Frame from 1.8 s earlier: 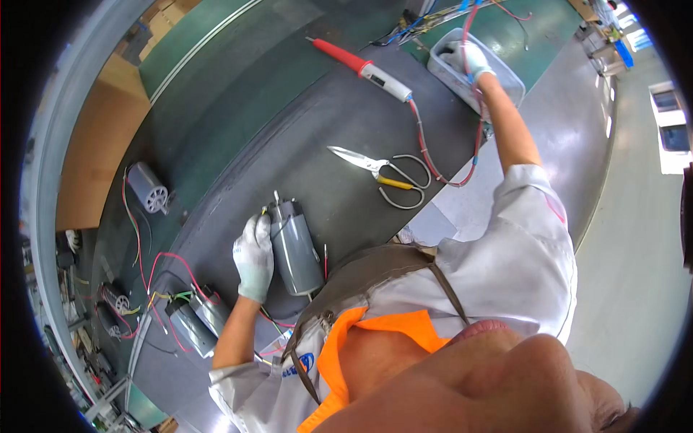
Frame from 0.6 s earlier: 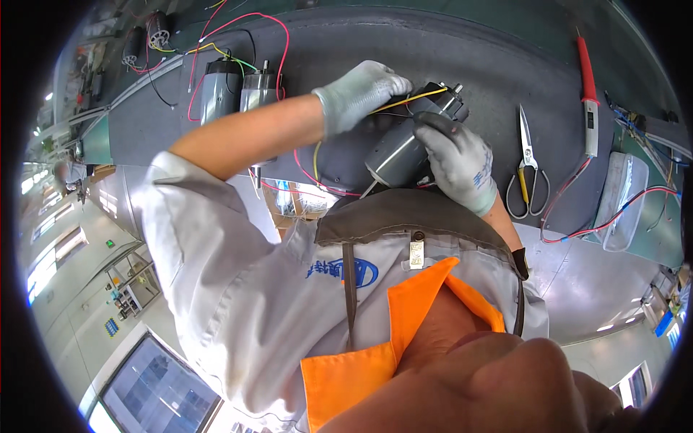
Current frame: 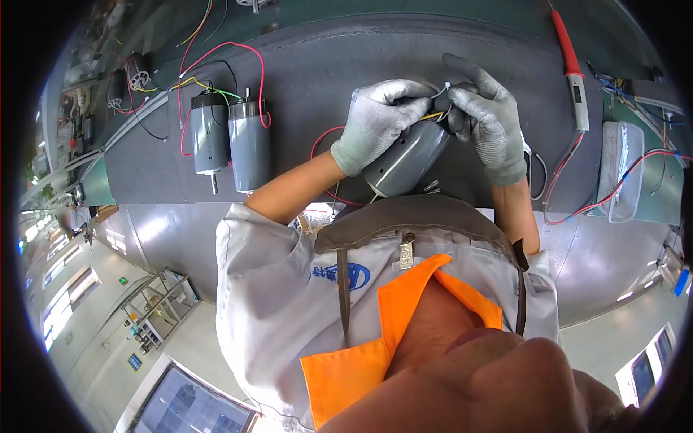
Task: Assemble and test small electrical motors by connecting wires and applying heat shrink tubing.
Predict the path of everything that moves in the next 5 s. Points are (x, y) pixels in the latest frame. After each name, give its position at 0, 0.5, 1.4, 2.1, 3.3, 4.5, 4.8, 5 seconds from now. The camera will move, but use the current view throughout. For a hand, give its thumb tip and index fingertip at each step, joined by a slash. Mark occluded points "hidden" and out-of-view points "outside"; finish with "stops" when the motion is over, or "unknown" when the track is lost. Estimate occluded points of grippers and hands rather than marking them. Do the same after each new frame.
grey cylindrical motor with wires: (409, 155) (416, 161) (401, 156) (392, 156) outside stops
scissors with yellow grip: (531, 158) hidden hidden (519, 133) (530, 149) stops
blue test lead with black clip: hidden hidden hidden hidden hidden (451, 145) (459, 139) (458, 132)
white cable tie: (442, 90) (462, 101) (464, 91) (484, 108) hidden hidden hidden hidden
left hand: (425, 103)/(429, 97) (451, 106)/(458, 99) (444, 125)/(446, 116) (441, 138)/(434, 117) (380, 177)/(385, 119) (415, 148)/(422, 147) (426, 91)/(442, 91) (431, 88)/(449, 91)
right hand: (456, 92)/(446, 65) (467, 107)/(450, 87) (494, 74)/(488, 68) (521, 134)/(532, 115) (472, 175)/(475, 163) (449, 158)/(442, 143) (478, 156)/(474, 139) (473, 149)/(471, 131)

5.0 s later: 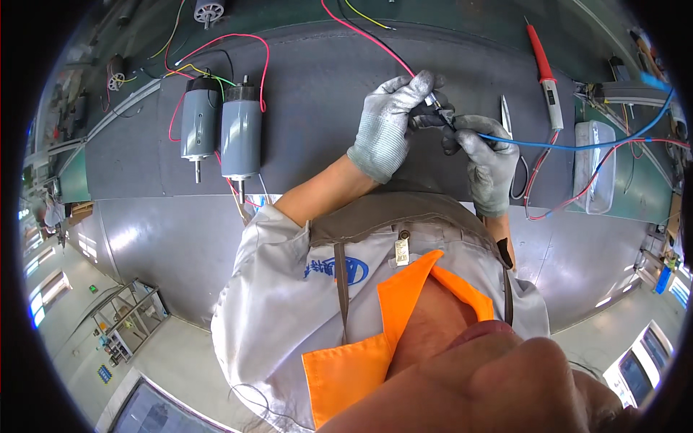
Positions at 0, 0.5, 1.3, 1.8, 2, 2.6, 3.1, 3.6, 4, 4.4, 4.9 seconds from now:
grey cylindrical motor with wires: (240, 133) (240, 133) (240, 133) (240, 133) (240, 133) (240, 133) (240, 133) (267, 129) (308, 114) (426, 124) (423, 131)
red and grey test probe: (547, 80) (547, 80) (549, 77) (487, 41) (443, 29) (530, 78) (533, 87) stops
blue test lead with black clip: (446, 119) (449, 122) (431, 119) (412, 117) (400, 115) (423, 112) hidden hidden hidden hidden hidden
left hand: (425, 76)/(439, 83) (436, 91)/(442, 93) (414, 83)/(437, 102) (393, 84)/(414, 95) (378, 81)/(403, 90) (394, 80)/(414, 82) (207, 37)/(204, 45) (281, 131)/(243, 106) (323, 115)/(303, 84) (427, 133)/(421, 87) (425, 112)/(405, 83)
right hand: (460, 135)/(457, 120) (454, 130)/(457, 118) (548, 92)/(560, 85) (501, 59)/(500, 43) (467, 44)/(463, 24) (531, 103)/(533, 71) (491, 118)/(491, 105) (324, 116)/(311, 104) (347, 158)/(340, 143) (450, 148)/(455, 120) (438, 94)/(432, 57)

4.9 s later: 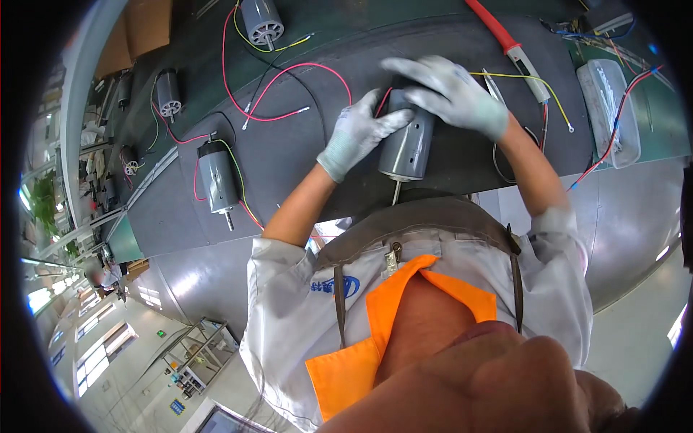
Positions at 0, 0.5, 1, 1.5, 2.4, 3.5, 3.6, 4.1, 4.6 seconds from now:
grey cylindrical motor with wires: (408, 135) (386, 124) (375, 135) (405, 137) (404, 139) (405, 147) (406, 149) (408, 151) (412, 149)
white cable tie: hidden hidden hidden hidden (474, 103) (414, 84) (422, 83) (427, 86) (426, 89)
left hand: (410, 114)/(388, 90) (341, 104)/(354, 123) (347, 99)/(341, 105) (391, 104)/(385, 105) (401, 100)/(382, 120) (404, 101)/(407, 98) (408, 103)/(411, 98) (409, 103)/(410, 97) (416, 99)/(416, 88)
right hand: (412, 94)/(392, 60) (432, 142)/(428, 130) (578, 128)/(557, 110) (590, 78)/(589, 72) (485, 82)/(476, 74) (433, 93)/(425, 76) (434, 90)/(430, 67) (438, 89)/(434, 64) (429, 90)/(425, 77)

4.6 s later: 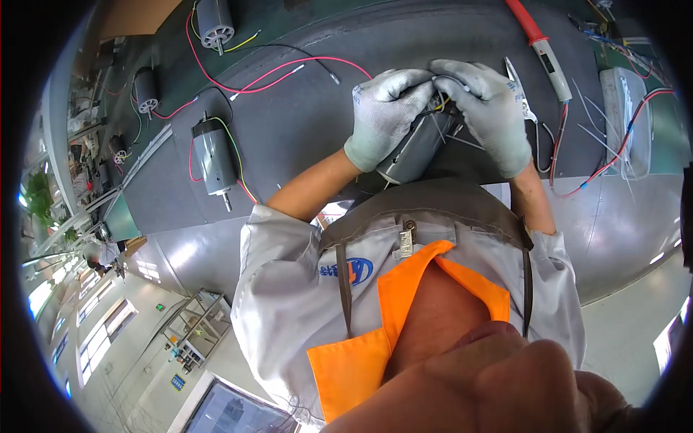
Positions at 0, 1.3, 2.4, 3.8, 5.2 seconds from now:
grey cylindrical motor with wires: (416, 144) (424, 139) (419, 142) (426, 134) outside
white cable tie: (436, 79) (452, 68) (447, 51) (451, 64) hidden
left hand: (424, 88)/(425, 76) (434, 93)/(431, 88) (425, 103)/(423, 96) (457, 27)/(460, 30) (284, 4)/outside
right hand: (440, 82)/(436, 66) (467, 43)/(471, 36) (448, 68)/(437, 65) (512, 147)/(516, 108) (429, 14)/outside

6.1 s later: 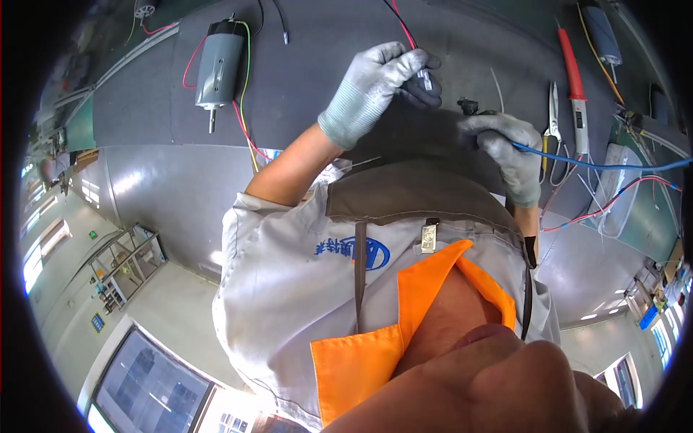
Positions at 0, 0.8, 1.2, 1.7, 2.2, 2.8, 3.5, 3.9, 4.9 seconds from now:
red and grey test probe: (577, 99) (577, 99) (577, 99) (577, 99) (577, 99) (566, 88) (494, 24) (592, 113) (592, 113)
blue test lead with black clip: (472, 111) (468, 92) (474, 97) (477, 104) (480, 111) (433, 78) (436, 75) (450, 77) hidden
left hand: (426, 54)/(435, 64) (444, 56)/(451, 62) (452, 64)/(459, 66) (457, 68)/(466, 68) (461, 84)/(472, 80) (402, 56)/(421, 51) (409, 53)/(427, 48) (426, 39)/(448, 49) (189, 95)/(157, 90)
right hand: (476, 138)/(464, 117) (488, 104)/(477, 68) (490, 107)/(476, 71) (494, 115)/(474, 77) (497, 122)/(475, 81) (568, 104)/(579, 87) (510, 42)/(511, 28) (557, 130)/(576, 99) (460, 100)/(446, 74)

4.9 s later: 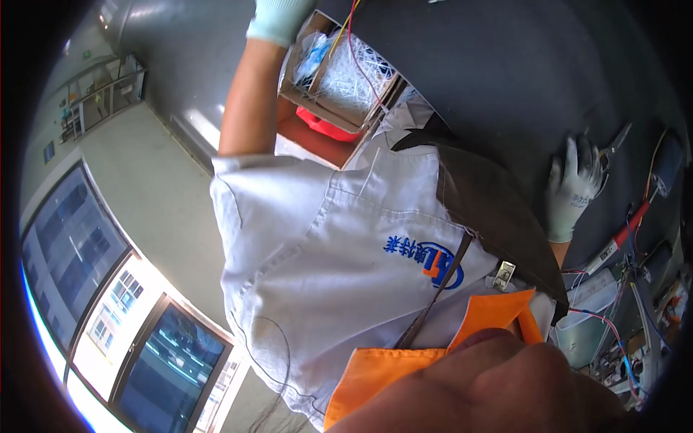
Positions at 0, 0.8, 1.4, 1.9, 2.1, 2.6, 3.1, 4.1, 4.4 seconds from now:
grey cylindrical motor with wires: hidden outside (560, 96) (556, 149) (586, 152) (542, 105) (539, 139) (551, 155) (550, 159)
white cable tie: (626, 250) (626, 250) (626, 250) (626, 250) (626, 250) (591, 228) (571, 217) (597, 135) (592, 142)
left hand: outside outside (558, 128)/(553, 71) (531, 160)/(552, 100) (602, 152)/(567, 109) (565, 87)/(527, 74) (548, 109)/(542, 79) (578, 124)/(574, 120) (581, 136)/(580, 132)
right hand: (559, 159)/(568, 136) (575, 139)/(598, 121) (598, 217)/(586, 198) (607, 312)/(604, 272) (558, 224)/(574, 188) (582, 202)/(593, 187) (574, 223)/(579, 218) (603, 156)/(607, 142) (602, 159)/(608, 139)

